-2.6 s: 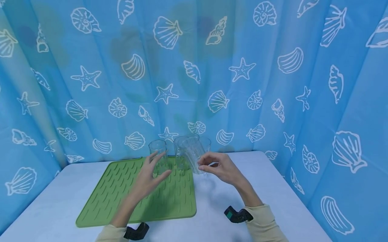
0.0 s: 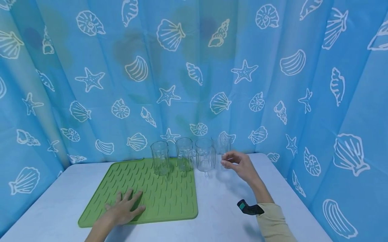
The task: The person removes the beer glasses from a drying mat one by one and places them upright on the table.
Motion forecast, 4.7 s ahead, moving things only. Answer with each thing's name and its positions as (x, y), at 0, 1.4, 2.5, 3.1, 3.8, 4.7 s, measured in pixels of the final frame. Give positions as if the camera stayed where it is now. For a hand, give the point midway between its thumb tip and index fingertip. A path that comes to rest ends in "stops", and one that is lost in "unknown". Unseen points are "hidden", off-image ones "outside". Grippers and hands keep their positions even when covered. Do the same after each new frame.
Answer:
right hand: (224, 158) (225, 161) (230, 154) (220, 151) (204, 162) (189, 175)

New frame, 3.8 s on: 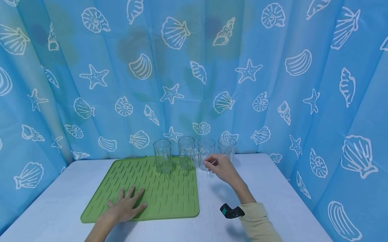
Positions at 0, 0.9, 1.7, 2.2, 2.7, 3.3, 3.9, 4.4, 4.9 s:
right hand: (206, 161) (191, 174) (185, 161) (186, 160) (185, 162) (186, 167) (189, 167) (192, 165) (193, 163)

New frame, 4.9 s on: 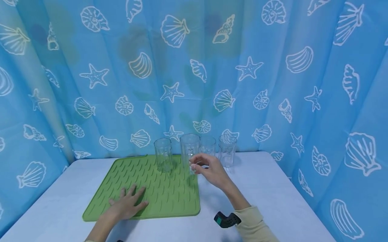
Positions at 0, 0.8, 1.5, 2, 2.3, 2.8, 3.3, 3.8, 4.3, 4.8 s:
clear glass beer mug: (190, 153) (190, 152) (191, 147) (192, 146) (193, 147) (189, 148) (187, 148) (186, 148) (184, 152) (183, 155)
left hand: (152, 190) (171, 168) (177, 155) (178, 150) (177, 149) (179, 149) (178, 148) (174, 146) stops
right hand: (193, 162) (195, 162) (195, 159) (198, 156) (200, 153) (199, 153) (198, 154) (204, 155) (204, 156) (196, 162)

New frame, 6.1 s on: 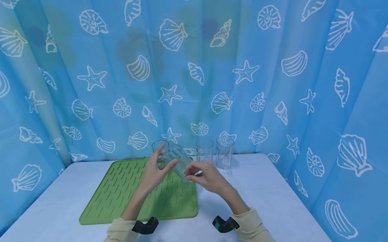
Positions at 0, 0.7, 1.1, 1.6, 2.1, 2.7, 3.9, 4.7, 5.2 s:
clear glass beer mug: (181, 162) (186, 160) (189, 160) (195, 163) (202, 167) (204, 173) stops
left hand: (174, 150) (168, 170) (156, 186) (150, 192) unknown
right hand: (189, 174) (193, 173) (196, 173) (201, 175) (206, 179) (208, 183) (211, 184) (215, 178) (200, 188)

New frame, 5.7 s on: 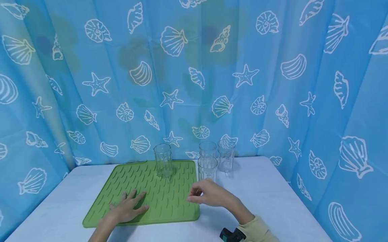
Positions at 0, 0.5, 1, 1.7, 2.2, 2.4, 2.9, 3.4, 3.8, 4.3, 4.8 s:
clear glass beer mug: (164, 161) (164, 161) (164, 161) (164, 161) (164, 161) (164, 162) (166, 164) (168, 166) (172, 168) (174, 166) (177, 161)
right hand: (191, 197) (180, 191) (174, 180) (172, 167) (169, 168) (170, 168) (169, 172) (170, 173) (175, 176) (177, 174) (180, 172)

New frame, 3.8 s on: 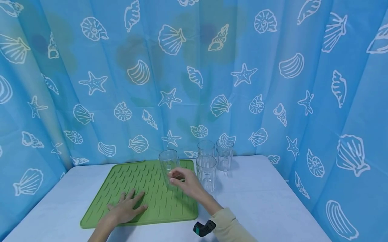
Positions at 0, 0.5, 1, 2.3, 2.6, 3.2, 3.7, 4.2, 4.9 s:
clear glass beer mug: (170, 168) (172, 165) (175, 161) (185, 147) (186, 146) (183, 146) (182, 147) (179, 147) (176, 149)
right hand: (173, 175) (175, 174) (179, 171) (191, 157) stops

